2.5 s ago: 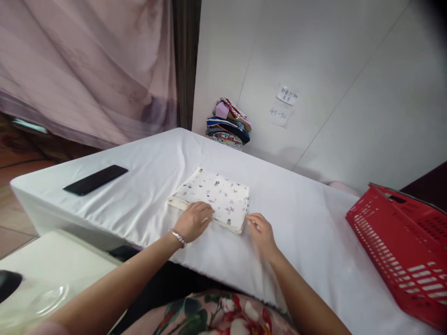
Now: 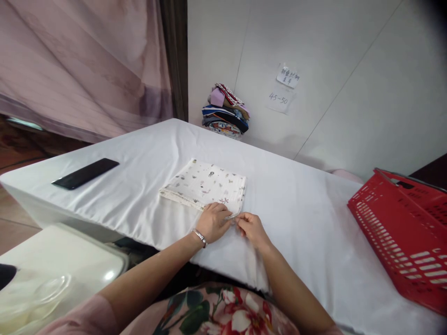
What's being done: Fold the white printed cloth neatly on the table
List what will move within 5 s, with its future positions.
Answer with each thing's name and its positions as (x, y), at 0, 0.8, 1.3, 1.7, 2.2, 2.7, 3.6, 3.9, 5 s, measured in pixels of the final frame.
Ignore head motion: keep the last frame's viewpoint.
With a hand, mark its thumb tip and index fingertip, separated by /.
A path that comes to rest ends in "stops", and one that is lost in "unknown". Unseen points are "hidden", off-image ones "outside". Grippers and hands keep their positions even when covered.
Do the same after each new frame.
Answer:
left hand: (232, 221)/(233, 216) (230, 218)/(232, 217) (230, 217)/(231, 215) (230, 216)/(231, 214) (229, 222)/(234, 215) (228, 214)/(231, 209) (226, 213)/(232, 208) (227, 217)/(234, 211) (226, 208)/(232, 200)
right hand: (236, 220)/(236, 223) (234, 219)/(236, 225) (239, 217)/(239, 221) (233, 218)/(236, 224) (235, 217)/(238, 221) (237, 217)/(237, 221) (230, 218)/(234, 224) (233, 219)/(236, 224) (233, 211)/(238, 216)

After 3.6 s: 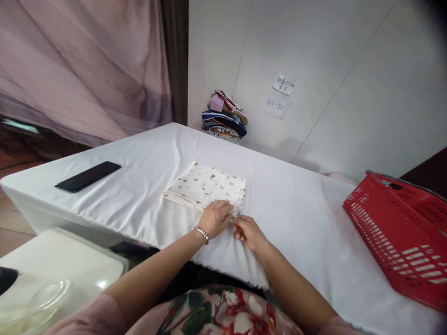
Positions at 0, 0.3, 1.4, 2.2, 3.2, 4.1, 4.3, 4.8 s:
white printed cloth: (207, 188) (208, 188) (207, 188) (206, 188) (211, 196) stops
left hand: (228, 214)/(234, 209) (229, 217)/(236, 212) (229, 208)/(234, 201) (232, 215)/(237, 209) (163, 200)/(167, 192) (166, 199)/(171, 196) (165, 201)/(170, 197) (168, 200)/(172, 192)
right hand: (232, 218)/(236, 224) (235, 219)/(237, 224) (234, 212)/(239, 217) (242, 207)/(239, 208) (236, 213)/(239, 204) (238, 213)/(245, 203) stops

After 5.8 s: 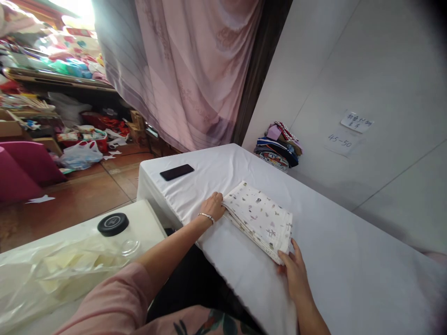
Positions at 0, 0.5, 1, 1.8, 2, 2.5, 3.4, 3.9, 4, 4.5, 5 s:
white printed cloth: (259, 218) (259, 218) (258, 218) (262, 222) (262, 222) (263, 219) (263, 219) (263, 219) (263, 219) (263, 224) (271, 228)
left hand: (222, 205)/(223, 202) (223, 206)/(223, 203) (220, 206)/(222, 204) (223, 222)/(227, 219) (221, 220)/(225, 219) (253, 215)/(254, 204) (253, 204)/(249, 193) (251, 204)/(247, 194) (250, 203)/(247, 193) (233, 207)/(230, 205) (241, 230)/(239, 225)
right hand: (280, 250)/(291, 238) (280, 249)/(291, 239) (280, 249)/(290, 238) (297, 254)/(308, 244) (293, 256)/(303, 244) (279, 231)/(282, 213) (273, 209)/(280, 202) (272, 212)/(279, 207) (273, 212)/(279, 206) (288, 244)/(294, 229) (269, 238)/(267, 223)

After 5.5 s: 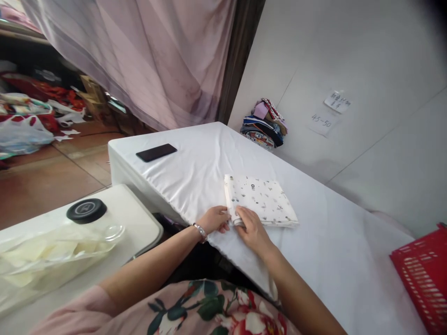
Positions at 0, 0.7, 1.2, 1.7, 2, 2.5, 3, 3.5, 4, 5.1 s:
left hand: (234, 216)/(232, 210) (234, 220)/(236, 216) (233, 224)/(229, 209) (233, 224)/(231, 219) (232, 220)/(231, 220) (232, 218)/(231, 220) (230, 223)/(230, 223) (233, 221)/(232, 216) stops
right hand: (240, 224)/(235, 208) (241, 221)/(233, 211) (240, 227)/(238, 209) (244, 225)/(239, 224) (241, 228)/(235, 228) (233, 238)/(230, 224) (231, 240)/(228, 226) (228, 239)/(229, 230) (230, 236)/(227, 222) (291, 217)/(292, 221)

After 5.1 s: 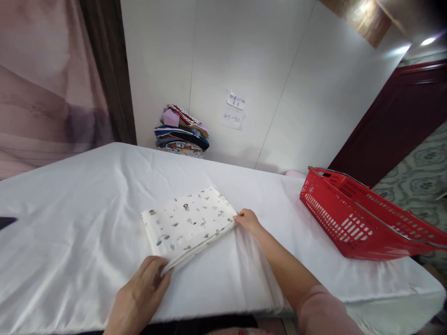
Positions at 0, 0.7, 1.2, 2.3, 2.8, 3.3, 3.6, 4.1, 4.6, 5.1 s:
white printed cloth: (190, 224) (192, 224) (193, 225) (190, 227) (190, 227) (190, 227) (190, 227) (190, 227) (192, 225) (188, 210)
left hand: (168, 271)/(167, 266) (168, 271)/(167, 269) (167, 271)/(165, 268) (181, 262)/(187, 244) (186, 226)/(186, 218) (180, 224)/(175, 213) unknown
right hand: (236, 217)/(238, 219) (237, 219)/(238, 221) (236, 217)/(236, 215) (216, 210)/(212, 198) (209, 214)/(211, 202) (195, 205)/(197, 191) (202, 201)/(205, 191) (211, 199)/(213, 189) (229, 218)/(231, 216) (215, 186)/(215, 177)

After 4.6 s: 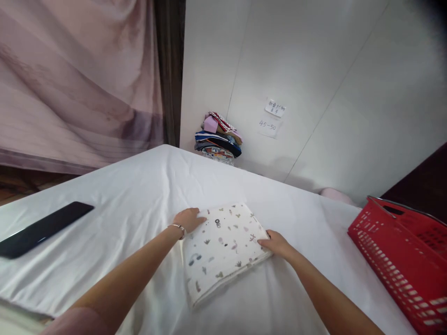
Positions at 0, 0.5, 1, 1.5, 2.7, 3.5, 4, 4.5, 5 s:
white printed cloth: (223, 248) (220, 227) (218, 224) stops
left hand: (205, 218)/(200, 215) (196, 222)/(189, 225) (193, 224)/(189, 220) (195, 223)/(190, 219) (242, 233)/(240, 236) (240, 231)/(240, 238) (241, 232)/(241, 237) (242, 237)/(240, 238) (244, 236)/(241, 239)
right hand: (260, 242)/(261, 239) (247, 201)/(247, 190) (206, 233)/(211, 218) (202, 266)/(208, 238) (249, 226)/(250, 228) (247, 227)/(246, 233) (249, 232)/(251, 235) (248, 229)/(250, 236) (250, 223)/(253, 234)

